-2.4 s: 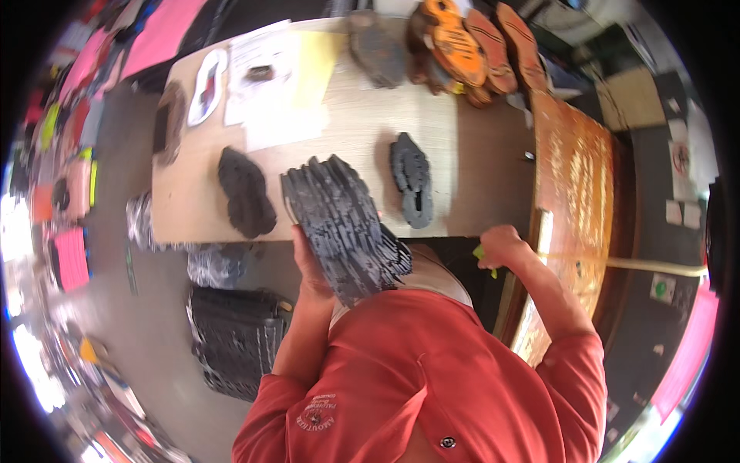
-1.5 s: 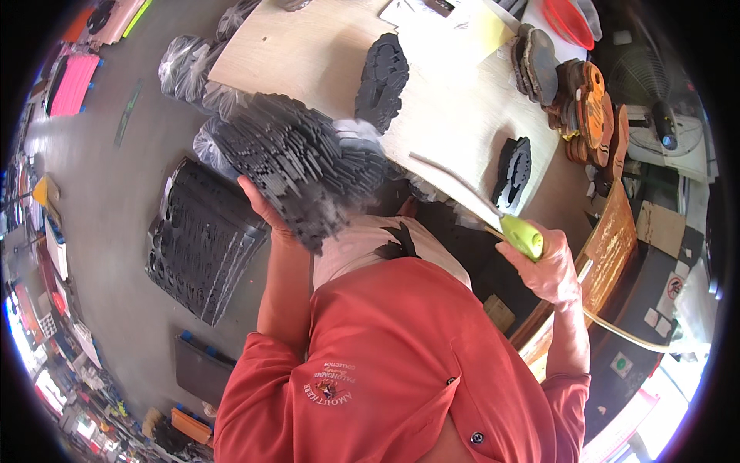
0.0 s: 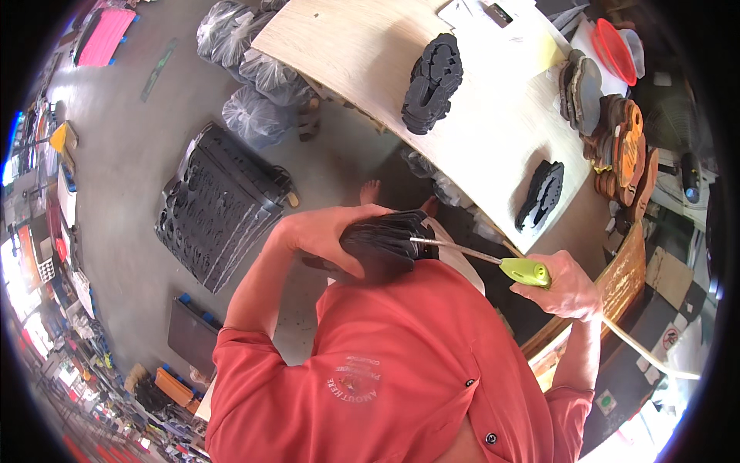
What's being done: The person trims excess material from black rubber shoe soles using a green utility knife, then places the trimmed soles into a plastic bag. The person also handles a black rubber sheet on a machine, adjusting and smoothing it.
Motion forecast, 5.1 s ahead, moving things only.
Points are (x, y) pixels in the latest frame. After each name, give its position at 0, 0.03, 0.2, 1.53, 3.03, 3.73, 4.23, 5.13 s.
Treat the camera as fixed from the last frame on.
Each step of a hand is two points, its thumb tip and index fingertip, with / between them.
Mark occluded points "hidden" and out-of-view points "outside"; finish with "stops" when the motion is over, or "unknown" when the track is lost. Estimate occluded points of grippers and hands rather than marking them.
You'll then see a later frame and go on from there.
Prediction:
stack of black rubber soles: (384, 243) (382, 241) (366, 217) (346, 139) (381, 246) (343, 188) (329, 156) (294, 130)
green air blow gun with metal nozzle: (523, 271) (524, 270) (529, 264) (508, 271) (543, 253) (533, 264) (529, 266) (517, 264)
left hand: (358, 278)/(394, 216) (355, 275)/(390, 212) (324, 254)/(368, 181) (280, 135)/(320, 92) (357, 283)/(387, 215) (279, 200)/(372, 166) (243, 161)/(296, 95) (227, 140)/(254, 94)
right hand: (521, 288)/(517, 272) (519, 286)/(516, 270) (513, 283)/(512, 264) (490, 291)/(491, 276) (531, 278)/(524, 254) (514, 287)/(514, 267) (505, 285)/(507, 268) (493, 283)/(494, 265)

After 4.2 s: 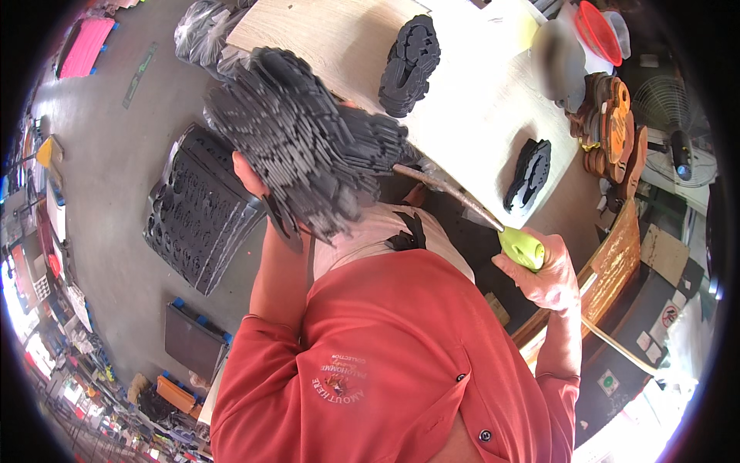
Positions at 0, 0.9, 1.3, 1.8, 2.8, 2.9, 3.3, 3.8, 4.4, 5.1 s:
stack of black rubber soles: (303, 141) (268, 119) (282, 125) (294, 135) (335, 148) (360, 153) (423, 162) (478, 149) (384, 50) (329, 30)
green air blow gun with metal nozzle: (520, 247) (508, 245) (488, 268) (510, 239) (471, 261) (487, 260) (542, 268) stops
left hand: (216, 152)/(267, 83) (200, 133)/(226, 86) (214, 134)/(235, 89) (216, 147)/(263, 82) (286, 165)/(346, 124) (315, 173)/(370, 137) (416, 167)/(431, 138) (470, 154)/(458, 121) (328, 70)/(324, 19) (326, 53)/(304, 11)
right hand: (496, 265)/(497, 248) (483, 264)/(483, 246) (473, 278)/(473, 264) (490, 260)/(492, 246) (467, 269)/(479, 248) (458, 252)/(486, 209) (392, 214)/(470, 146) (470, 187)/(499, 128) (427, 89)/(398, 7) (350, 51)/(312, 16)

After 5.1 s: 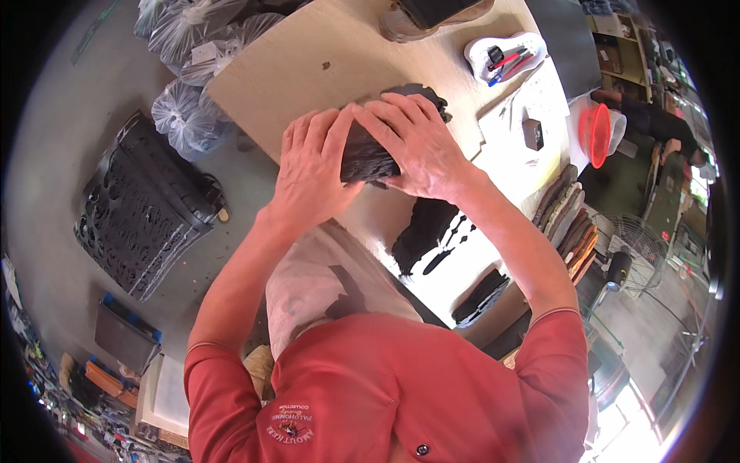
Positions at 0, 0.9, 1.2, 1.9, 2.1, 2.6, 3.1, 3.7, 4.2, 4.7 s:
stack of black rubber soles: (372, 145) (368, 145) (366, 142) (365, 142) (368, 141) (377, 133) (384, 134) (400, 134) (395, 193) (390, 202)
left hand: (355, 173)/(354, 105) (344, 177)/(336, 91) (348, 181)/(339, 95) (359, 179)/(361, 92) (355, 167)/(361, 89) (355, 163)/(364, 86) (358, 169)/(367, 92) (381, 167)/(366, 97) (416, 207)/(387, 188) (411, 220)/(377, 195)
right hand: (382, 175)/(358, 112) (400, 172)/(403, 103) (393, 178)/(389, 97) (372, 179)/(358, 103) (372, 167)/(360, 100) (390, 167)/(395, 79) (406, 144)/(421, 67) (423, 167)/(409, 93) (436, 189)/(414, 146) (424, 197)/(405, 150)

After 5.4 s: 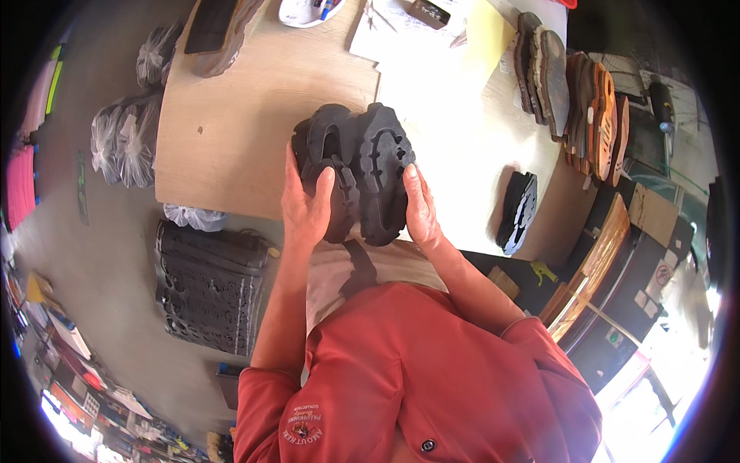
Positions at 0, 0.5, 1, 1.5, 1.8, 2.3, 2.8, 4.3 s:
stack of black rubber soles: (518, 212) (518, 212) (506, 207) (493, 205) (490, 202) (490, 190) (490, 202) (503, 184)
left hand: (330, 171)/(292, 141) (318, 173)/(292, 142) (457, 191)/(446, 169) (495, 191)/(482, 190) (488, 193)/(483, 187) (476, 196)/(509, 167) (474, 203)/(518, 171) (505, 201)/(522, 161)
right hand: (412, 167)/(401, 153) (396, 171)/(402, 153) (517, 208)/(522, 208) (508, 204)/(499, 201) (495, 209)/(504, 201) (485, 205)/(505, 184) (478, 222)/(521, 198) (492, 207)/(521, 172)

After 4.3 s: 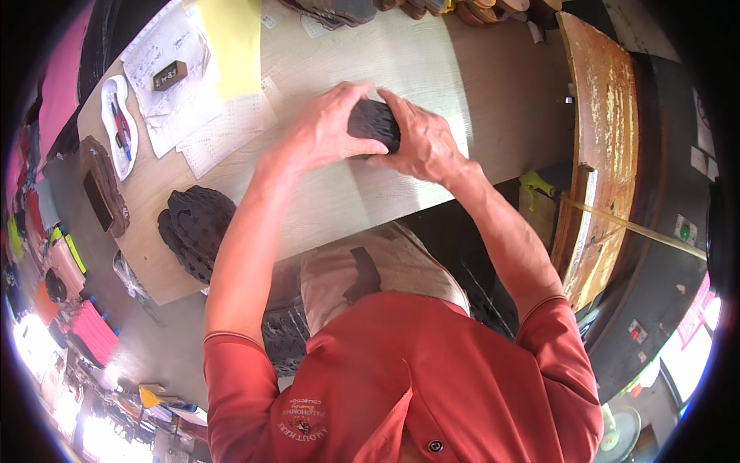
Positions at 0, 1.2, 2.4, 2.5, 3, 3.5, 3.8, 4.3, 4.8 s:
stack of black rubber soles: (372, 125) (381, 236) (244, 385) (248, 392) (243, 411) (256, 392) (252, 398) (237, 405) (236, 427)
green air blow gun with metal nozzle: (534, 184) (534, 184) (397, 368) (368, 369) (366, 394) (348, 385) (365, 408) (351, 383) (364, 396)
left hand: (375, 147)/(366, 84) (311, 197)/(374, 179) (224, 377)/(214, 356) (228, 383)/(219, 356) (230, 402)/(224, 367) (244, 394)/(245, 347) (234, 395)/(234, 346) (223, 402)/(206, 361) (224, 412)/(197, 385)
right hand: (375, 160)/(382, 94) (422, 168)/(417, 135) (403, 377)/(391, 356) (367, 382)/(357, 367) (357, 399)/(345, 393) (353, 397)/(341, 391) (359, 409)/(340, 404) (352, 393)/(339, 383) (362, 400)/(347, 390)

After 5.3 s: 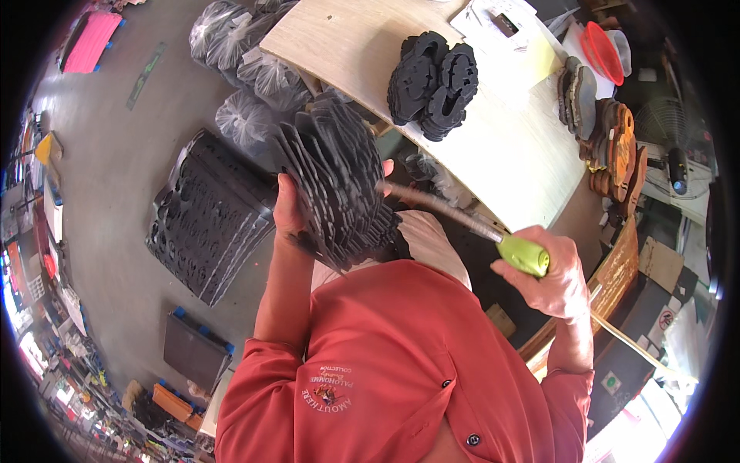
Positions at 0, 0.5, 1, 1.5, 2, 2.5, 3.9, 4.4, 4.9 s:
stack of black rubber soles: (335, 179) (343, 224) (339, 231) (317, 168) (309, 168) (305, 174) (326, 158) (330, 165) (346, 171)
green air blow gun with metal nozzle: (521, 253) (544, 252) (528, 243) (520, 235) (501, 254) (514, 253) (515, 264) (517, 241) (513, 262)
left hand: (272, 176)/(346, 128) (331, 262)/(352, 189) (328, 270)/(352, 192) (252, 157)/(302, 113) (250, 146)/(298, 107) (240, 151)/(280, 106) (279, 147)/(333, 115) (297, 157)/(326, 137) (287, 161)/(353, 131)
right hand: (493, 269)/(506, 245) (524, 273)/(531, 247) (515, 261)/(519, 236) (496, 259)/(507, 237) (489, 265)/(501, 244) (496, 268)/(503, 248) (491, 269)/(506, 248) (494, 252)/(506, 236) (495, 280)/(504, 257)

